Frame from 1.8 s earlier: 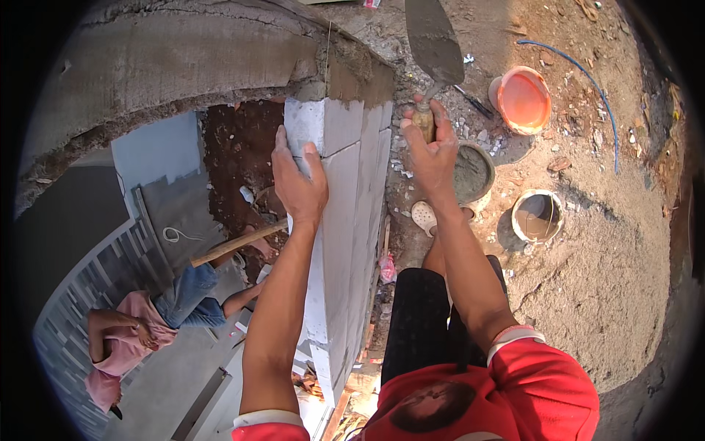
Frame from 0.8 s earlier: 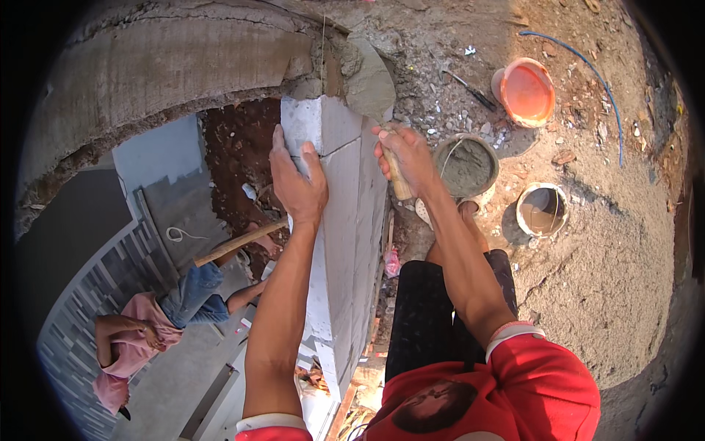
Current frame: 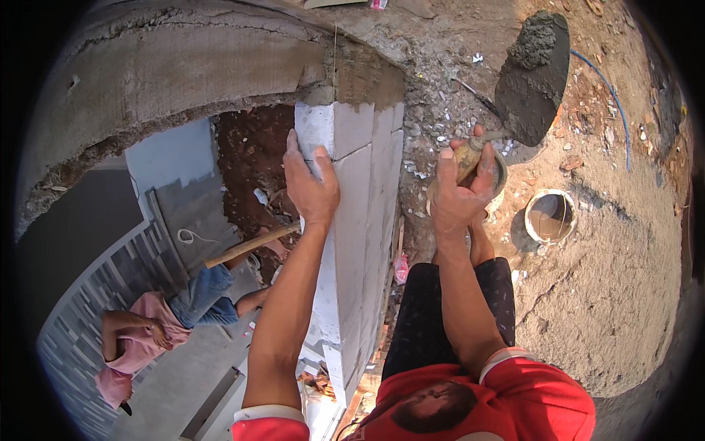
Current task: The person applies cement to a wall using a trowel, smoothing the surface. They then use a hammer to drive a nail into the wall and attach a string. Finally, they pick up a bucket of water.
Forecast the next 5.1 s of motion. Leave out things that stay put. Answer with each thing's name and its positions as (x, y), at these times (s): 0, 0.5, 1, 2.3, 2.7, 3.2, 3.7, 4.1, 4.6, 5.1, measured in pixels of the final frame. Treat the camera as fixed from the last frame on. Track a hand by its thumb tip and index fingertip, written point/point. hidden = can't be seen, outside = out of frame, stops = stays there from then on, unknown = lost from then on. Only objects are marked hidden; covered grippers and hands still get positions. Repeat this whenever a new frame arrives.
wooden-handled cement trowel: (518, 116) (413, 98) (391, 96) (387, 88) (406, 104) (379, 117) (366, 136) (395, 154) (387, 156) (406, 125)
left hand: (322, 151)/(291, 133) (328, 147)/(297, 129) (336, 143)/(303, 126) (323, 143)/(292, 126) unknown
right hand: (445, 157)/(474, 133) (414, 128)/(412, 122) (411, 110)/(393, 116) (378, 139)/(395, 114) (413, 125)/(405, 130) (387, 119)/(374, 141) (381, 150)/(374, 170) (406, 163)/(398, 180) (400, 164)/(398, 181) (409, 141)/(405, 152)

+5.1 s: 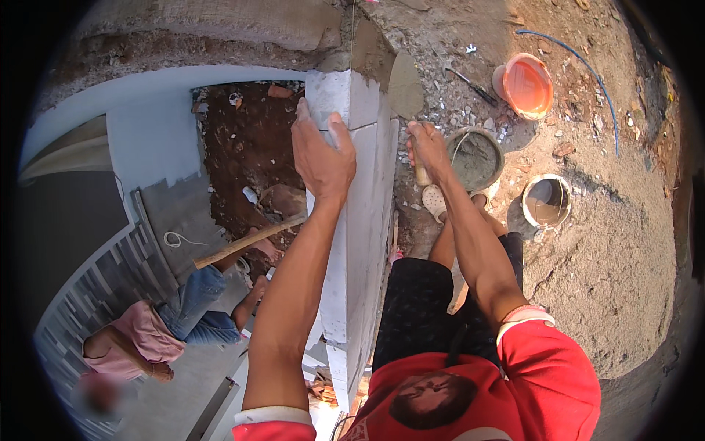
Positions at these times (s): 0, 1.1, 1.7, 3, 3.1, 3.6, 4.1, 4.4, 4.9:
wooden-handled cement trowel: (409, 107) (394, 122) (483, 113) (482, 184) (497, 183) (473, 169) (478, 167) (500, 119) (425, 78)
left hand: (336, 118)/(302, 102) (334, 116)/(299, 101) (330, 118)/(295, 104) (325, 113)/(285, 102) (325, 113)/(286, 102) (317, 113)/(279, 104) (316, 115)/(284, 103) (320, 119)/(287, 106) (326, 122)/(292, 107)
right hand: (413, 122)/(408, 135) (403, 145)/(402, 152) (469, 156)/(469, 139) (487, 202)/(489, 205) (503, 202)/(506, 201) (478, 177)/(482, 183) (489, 192)/(483, 182) (478, 157)/(476, 143) (407, 118)/(413, 105)

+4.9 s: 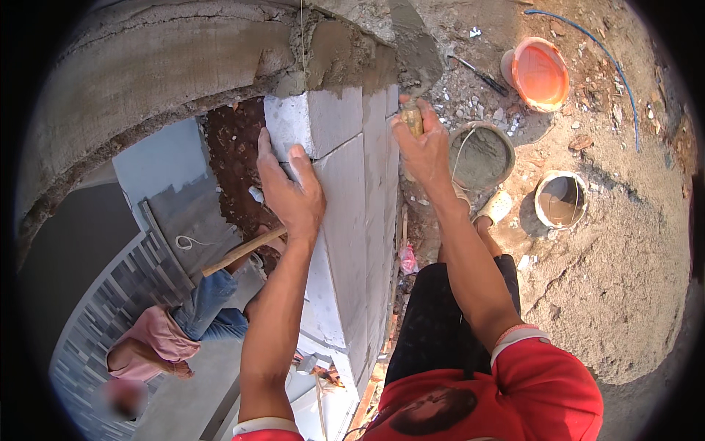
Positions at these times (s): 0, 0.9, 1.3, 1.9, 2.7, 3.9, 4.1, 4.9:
wooden-handled cement trowel: (416, 75) (399, 71) (486, 78) (386, 96) (375, 103) (365, 119) (376, 100) (492, 179)
right hand: (397, 124)/(406, 106) (411, 87)/(413, 97) (444, 110)/(469, 105) (401, 99)/(391, 117) (383, 110)/(376, 134) (377, 131)/(370, 158) (388, 107)/(376, 129) (492, 205)/(499, 209)

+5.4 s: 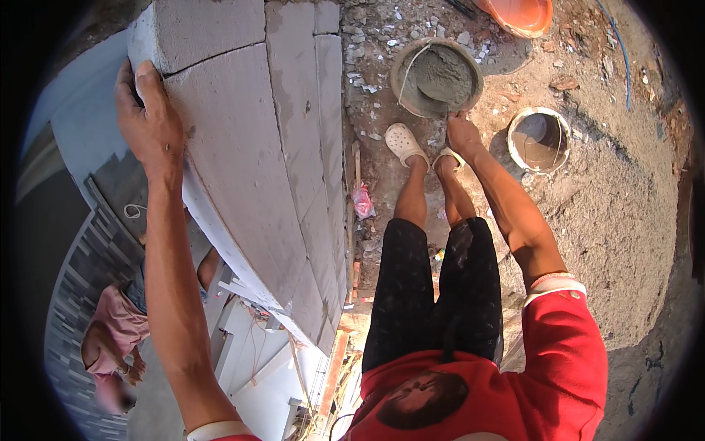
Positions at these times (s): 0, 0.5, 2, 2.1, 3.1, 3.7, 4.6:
wooden-handled cement trowel: (449, 101) (449, 105) (345, 7) (315, 6) (318, 16) (316, 28) outside
left hand: (147, 63)/(131, 62) (144, 67)/(130, 64) (156, 68)/(136, 64) (157, 66)/(136, 63) (162, 64)/(140, 62) stops
right hand: (448, 123)/(452, 117) (461, 114)/(460, 127) (348, 46)/(375, 27) (315, 53)/(337, 28) (316, 32)/(318, 45) (329, 57)/(329, 65) (364, 27)/(369, 26)

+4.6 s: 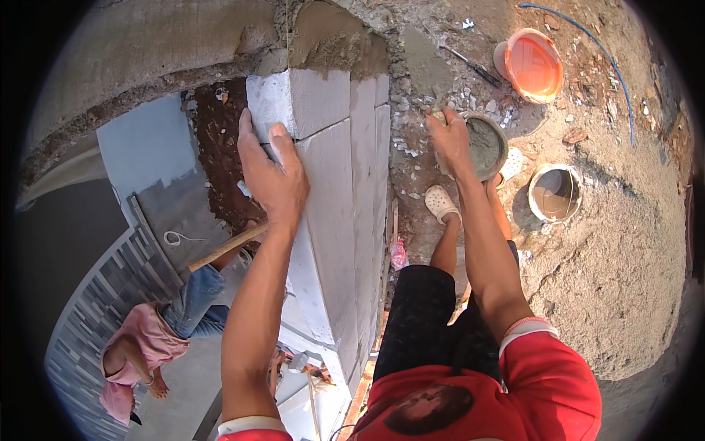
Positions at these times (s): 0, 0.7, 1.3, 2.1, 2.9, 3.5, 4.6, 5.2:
wooden-handled cement trowel: (432, 84) (407, 66) (416, 67) (402, 67) (404, 78) (371, 81) (363, 87) (382, 123)
right hand: (423, 111)/(425, 108) (414, 84)/(422, 84) (421, 89)/(430, 85) (409, 84)/(408, 93) (405, 107)/(422, 95) (381, 93)/(378, 113) (373, 96)/(369, 121) (389, 133)/(382, 156)

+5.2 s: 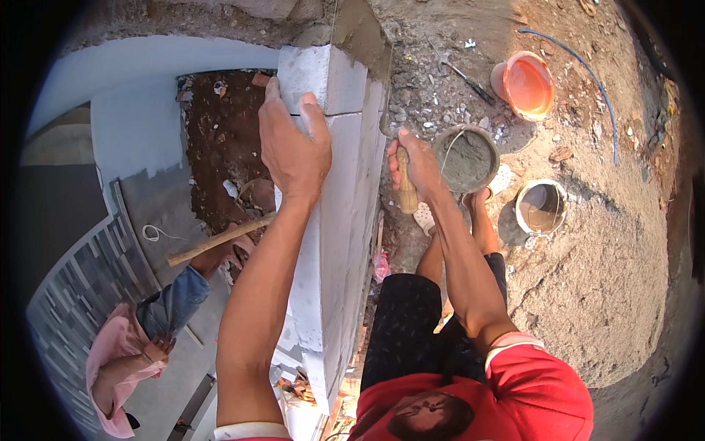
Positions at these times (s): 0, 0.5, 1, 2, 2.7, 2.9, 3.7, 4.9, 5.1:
wooden-handled cement trowel: (392, 121) (363, 146) (483, 168) (479, 184) (484, 102) (387, 71) (395, 71) (387, 95) (382, 104)
left hand: (310, 98)/(272, 81) (310, 95)/(271, 79) (303, 93)/(264, 78) (296, 92)/(261, 85) (293, 106)/(258, 93) (293, 106)/(259, 92) (298, 108)/(263, 94) unknown
right hand: (398, 131)/(388, 153) (388, 158)/(384, 177) (480, 197)/(486, 193) (491, 202)/(493, 201) (438, 126)/(455, 120) (382, 108)/(394, 94) (406, 88)/(401, 100) (396, 98)/(390, 116) (387, 115)/(383, 136)

